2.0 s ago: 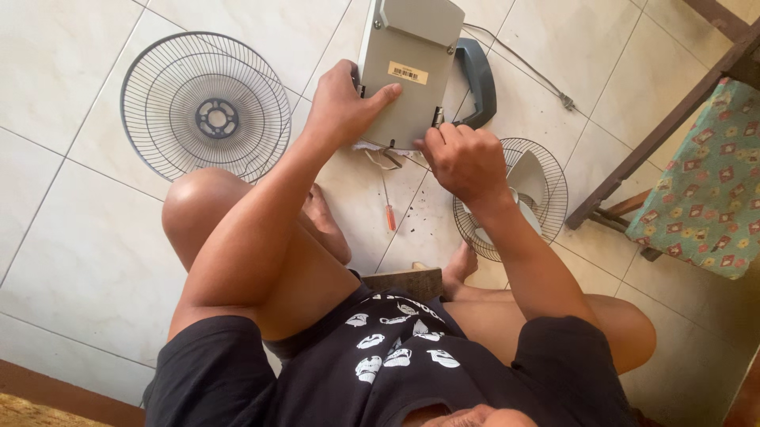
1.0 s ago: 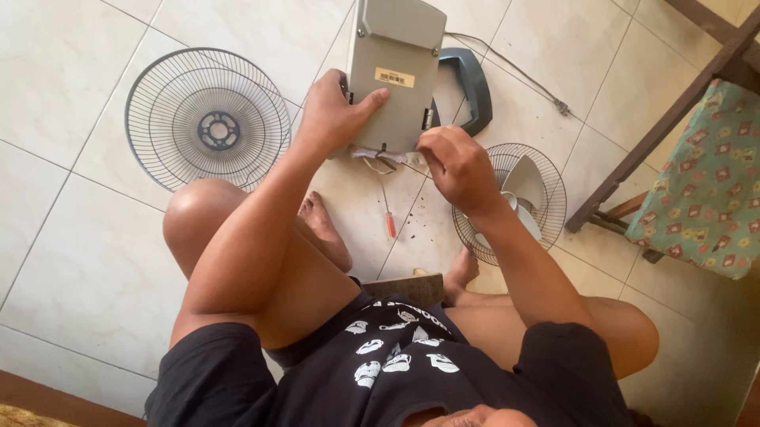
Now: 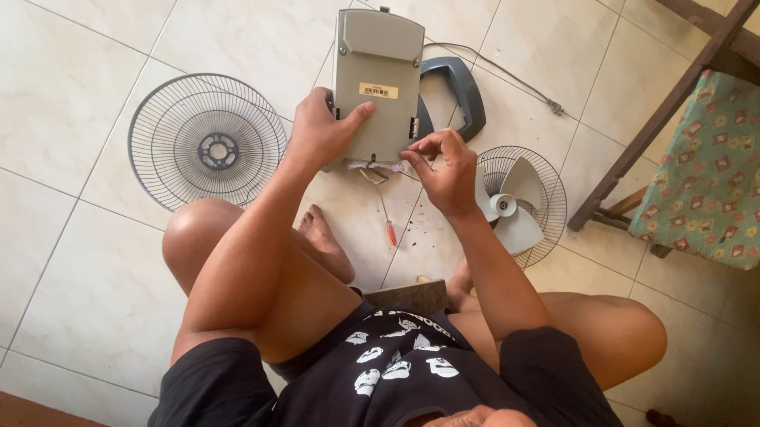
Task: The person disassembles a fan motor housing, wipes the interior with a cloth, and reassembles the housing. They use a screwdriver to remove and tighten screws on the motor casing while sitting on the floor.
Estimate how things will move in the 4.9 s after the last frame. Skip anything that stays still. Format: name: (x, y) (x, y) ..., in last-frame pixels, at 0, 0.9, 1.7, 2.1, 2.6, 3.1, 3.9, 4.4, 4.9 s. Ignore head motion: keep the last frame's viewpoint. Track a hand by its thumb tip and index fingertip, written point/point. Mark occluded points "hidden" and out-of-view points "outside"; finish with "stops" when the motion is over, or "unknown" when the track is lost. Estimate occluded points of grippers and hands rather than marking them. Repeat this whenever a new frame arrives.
grey fan body with motor housing: (378, 89) (377, 111) (377, 113) (374, 112) (377, 104) (390, 95) (386, 87) stops
small metal screw: (401, 155) (418, 162) (418, 162) (418, 162) (418, 162) hidden hidden hidden hidden
small metal screw: hidden hidden hidden hidden (444, 160) (382, 148) (346, 152) stops
left hand: (369, 106)/(340, 112) (373, 121)/(340, 120) (372, 126)/(345, 124) (369, 128)/(342, 126) (371, 119)/(345, 120) (367, 106)/(355, 117) (362, 103)/(352, 111) stops
right hand: (402, 152)/(422, 146) (427, 181)/(427, 178) (416, 184)/(419, 182) (418, 180)/(417, 180) (442, 156)/(441, 154) (386, 155)/(384, 147) (350, 156)/(350, 148) (352, 156)/(349, 147) (349, 156)/(357, 147)

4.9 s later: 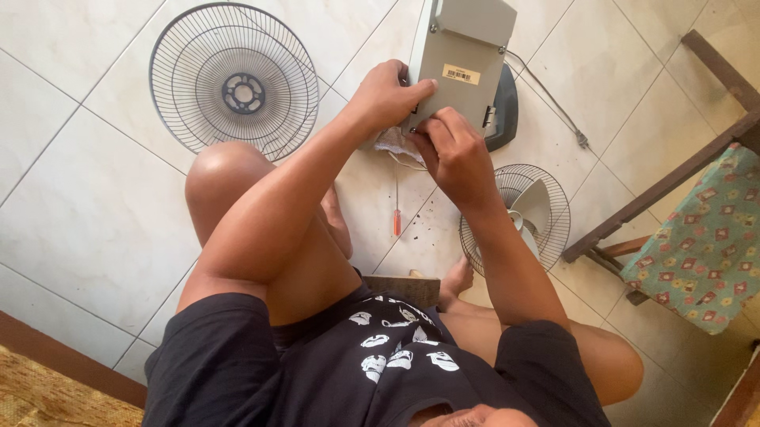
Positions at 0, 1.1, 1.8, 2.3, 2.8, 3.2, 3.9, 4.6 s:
small metal screw: (411, 130) (417, 130) (415, 132) (413, 133) hidden hidden hidden (434, 153)
right hand: (410, 135)/(423, 128) (416, 135)/(427, 132) (409, 130)/(422, 129) (409, 133)/(425, 128) (413, 130)/(426, 130) (417, 129)/(413, 117) (422, 131)/(416, 124) (417, 137)/(438, 141)

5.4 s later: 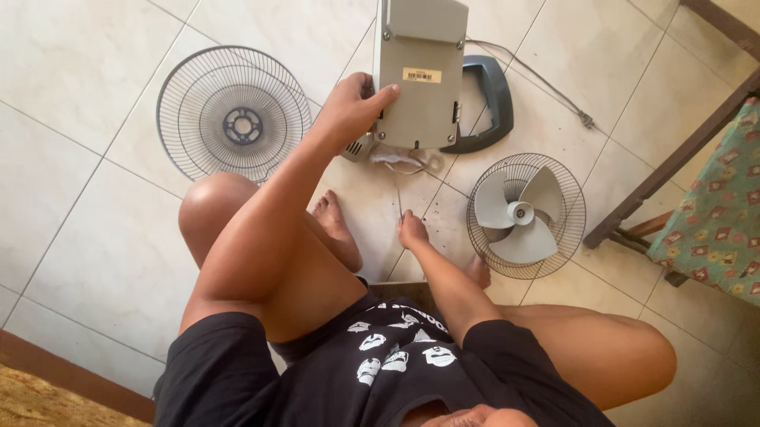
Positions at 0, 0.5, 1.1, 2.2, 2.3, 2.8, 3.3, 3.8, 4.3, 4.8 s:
grey fan body with motor housing: (419, 76) (424, 81) (417, 75) (420, 85) (426, 89) (432, 131) (417, 129) (419, 126) (411, 112) (409, 108)
long orange-handled screwdriver: (399, 202) (416, 203) (472, 238) (499, 60) (497, 61) (491, 106) (473, 102) (510, 148) (483, 170) (486, 168)
left hand: (394, 88)/(379, 97) (397, 95)/(376, 103) (391, 88)/(374, 96) (395, 100)/(375, 108) (403, 105)/(379, 108) (424, 139)/(407, 104) (417, 132)/(405, 99) (417, 137)/(403, 97) (407, 119)/(397, 77) (403, 117)/(396, 72)
right hand: (395, 219)/(404, 215) (414, 226)/(416, 231) (494, 261)/(497, 264) (448, 123)/(465, 129) (449, 130)/(463, 134) (436, 177)/(452, 181) (417, 165)/(429, 165) (533, 203)/(523, 206) (534, 233)/(533, 224) (540, 232)/(537, 221)

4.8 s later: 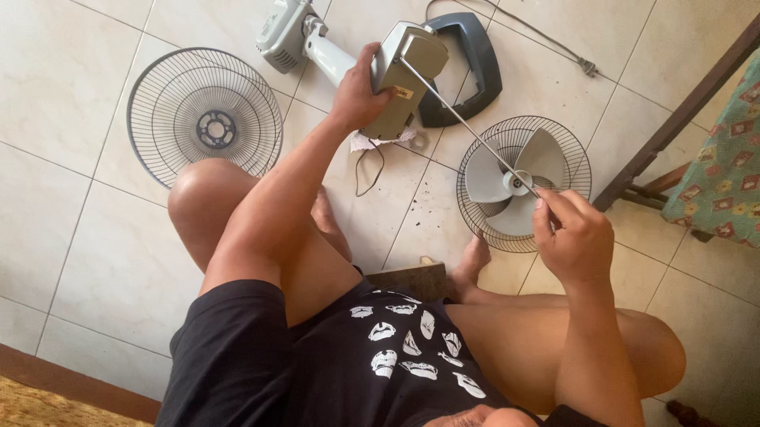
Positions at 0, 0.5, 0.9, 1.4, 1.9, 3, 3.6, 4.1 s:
long orange-handled screwdriver: (477, 136) (476, 137) (476, 139) (476, 139) (477, 139) (492, 141) (494, 140) (499, 141)
right hand: (542, 202)/(538, 189) (538, 200)/(534, 188) (536, 200)/(534, 188) (536, 201)/(534, 188) (537, 199)/(535, 187) (556, 195)/(568, 181) (558, 197)/(584, 193) (584, 197)/(608, 197)

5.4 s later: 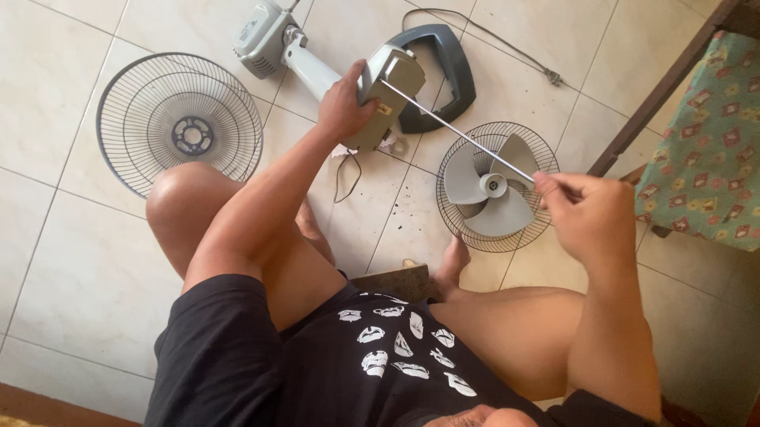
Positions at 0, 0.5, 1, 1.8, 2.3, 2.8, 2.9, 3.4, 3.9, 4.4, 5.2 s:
grey fan body with motor housing: (380, 97) (379, 93) (378, 88) (380, 87) (377, 85) (376, 86) (377, 86) (377, 88) (378, 81) stops
long orange-handled screwdriver: (471, 141) (477, 133) (475, 138) (473, 133) (474, 124) (474, 129) (476, 129) (468, 133) (471, 127) (477, 131) (484, 122)
left hand: (375, 102)/(362, 59) (375, 82)/(362, 59) (375, 74)/(359, 50) (376, 74)/(363, 53) (376, 70)/(361, 47) (374, 71)/(361, 51) (375, 72)/(363, 50) (375, 72)/(362, 51) (374, 68)/(361, 46) (376, 65)/(363, 43) (375, 61)/(360, 40)
right hand: (538, 179)/(543, 176) (545, 182)/(557, 168) (528, 198)/(550, 179) (534, 189)/(548, 179) (541, 175)/(555, 158) (553, 186)/(553, 165) (540, 172)/(556, 157) (536, 186)/(540, 165) (546, 191)/(548, 185) (555, 193)/(577, 178) (564, 181)/(599, 166)

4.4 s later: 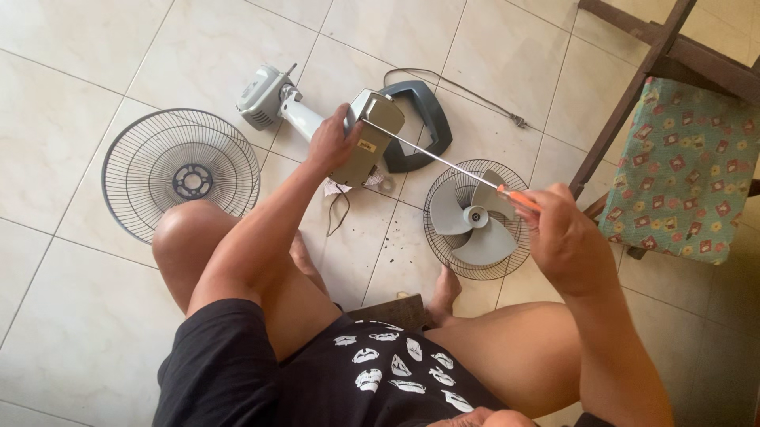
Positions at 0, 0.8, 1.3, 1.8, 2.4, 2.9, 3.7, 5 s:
right hand: (519, 210)/(535, 197) (529, 204)/(555, 190) (529, 197)/(556, 186) (521, 199)/(534, 198) (504, 205)/(523, 201) (523, 192)/(519, 199) (501, 220)/(510, 208) (514, 216)/(507, 194)

